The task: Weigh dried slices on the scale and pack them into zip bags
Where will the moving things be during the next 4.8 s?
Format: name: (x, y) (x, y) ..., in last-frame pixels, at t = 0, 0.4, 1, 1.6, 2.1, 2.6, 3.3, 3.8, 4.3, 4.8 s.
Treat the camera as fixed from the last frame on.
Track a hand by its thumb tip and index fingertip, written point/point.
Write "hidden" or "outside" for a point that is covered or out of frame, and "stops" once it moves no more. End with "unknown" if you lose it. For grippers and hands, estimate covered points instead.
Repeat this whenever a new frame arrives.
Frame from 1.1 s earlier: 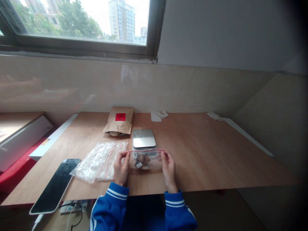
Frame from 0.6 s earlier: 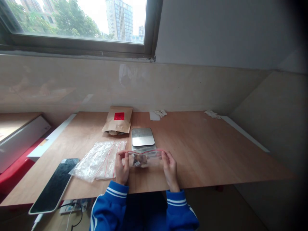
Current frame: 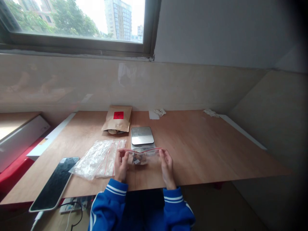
right hand: (160, 151)/(157, 151) (158, 152)/(158, 152) (156, 153)/(154, 151) (156, 153)/(154, 150) (153, 156)/(150, 153) (155, 152)/(154, 152) (154, 153)/(154, 153) (150, 156)/(148, 154) (150, 155)/(149, 156) (147, 155)/(146, 154)

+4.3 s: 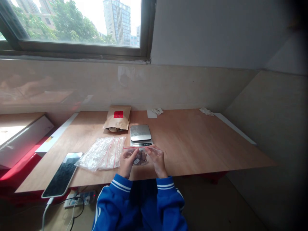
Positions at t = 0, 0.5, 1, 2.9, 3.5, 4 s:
clear zip bag of dried slices: (142, 156) (142, 155) (142, 154) (167, 138) (168, 131) (168, 131)
left hand: (138, 150)/(139, 151) (141, 150)/(142, 149) (141, 149)/(140, 147) (112, 133)/(108, 131) unknown
right hand: (146, 149)/(146, 150) (144, 149)/(143, 149) (143, 148)/(142, 149) (168, 136)/(174, 131) (168, 133)/(172, 126) (169, 136)/(173, 130)

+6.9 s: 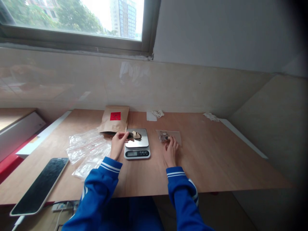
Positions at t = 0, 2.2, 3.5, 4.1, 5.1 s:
pile of empty clear zip bags: (89, 151) (89, 150) (88, 149) (88, 148) (90, 145)
curled brown dried slice: hidden (143, 140) (143, 140) (148, 141) (156, 141)
left hand: (128, 133)/(128, 135) (115, 135)/(114, 134) (114, 138)/(112, 134) (119, 135)/(120, 130) (119, 134)/(121, 130)
right hand: (167, 145)/(170, 136) (168, 144)/(169, 136) (162, 144)/(160, 135) (149, 147)/(148, 145) (158, 147)/(156, 144)

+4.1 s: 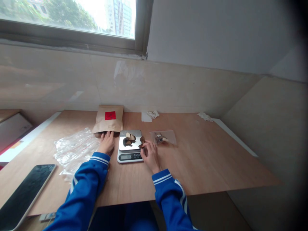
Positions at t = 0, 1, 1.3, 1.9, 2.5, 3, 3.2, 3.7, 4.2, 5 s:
curled brown dried slice: (142, 142) (150, 143) stops
long brown dried slice: hidden hidden hidden (112, 135) (107, 144) (100, 129) (96, 122) (100, 130) (138, 141) (133, 142)
left hand: (112, 137)/(114, 131) (112, 136)/(115, 132) (111, 137)/(114, 131) (110, 138)/(109, 133) (112, 146)/(108, 138) unknown
right hand: (143, 149)/(142, 147) (153, 149)/(150, 145) (153, 148)/(150, 145) stops

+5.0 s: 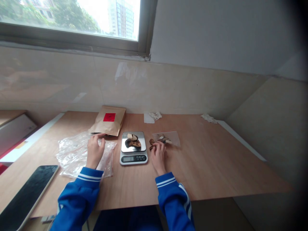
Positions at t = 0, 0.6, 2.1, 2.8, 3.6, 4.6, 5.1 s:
small dark dried slice: hidden hidden (120, 145) (129, 141) stops
left hand: (104, 139)/(105, 135) (108, 139)/(106, 134) (119, 151)/(119, 143) (126, 152)/(131, 147) (114, 150)/(119, 142) (105, 159)/(104, 153) (106, 168)/(105, 159)
right hand: (155, 148)/(153, 146) (155, 148)/(153, 146) (155, 148)/(153, 146) (155, 148)/(153, 146) (155, 148)/(153, 147) (153, 148)/(153, 146) (139, 160)/(138, 156)

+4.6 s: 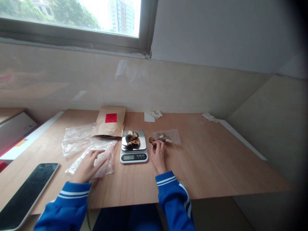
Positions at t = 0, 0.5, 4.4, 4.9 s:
pale dried slice: (133, 134) (133, 134) (132, 136) (103, 137)
long brown dried slice: (136, 142) (136, 142) (137, 138) (114, 135)
small dark dried slice: (128, 139) (128, 139) hidden (111, 153)
left hand: (106, 157)/(105, 152) (107, 166)/(106, 157) unknown
right hand: (154, 146)/(153, 145) (139, 158)/(138, 154) (133, 134)/(133, 135) (115, 129)/(112, 135)

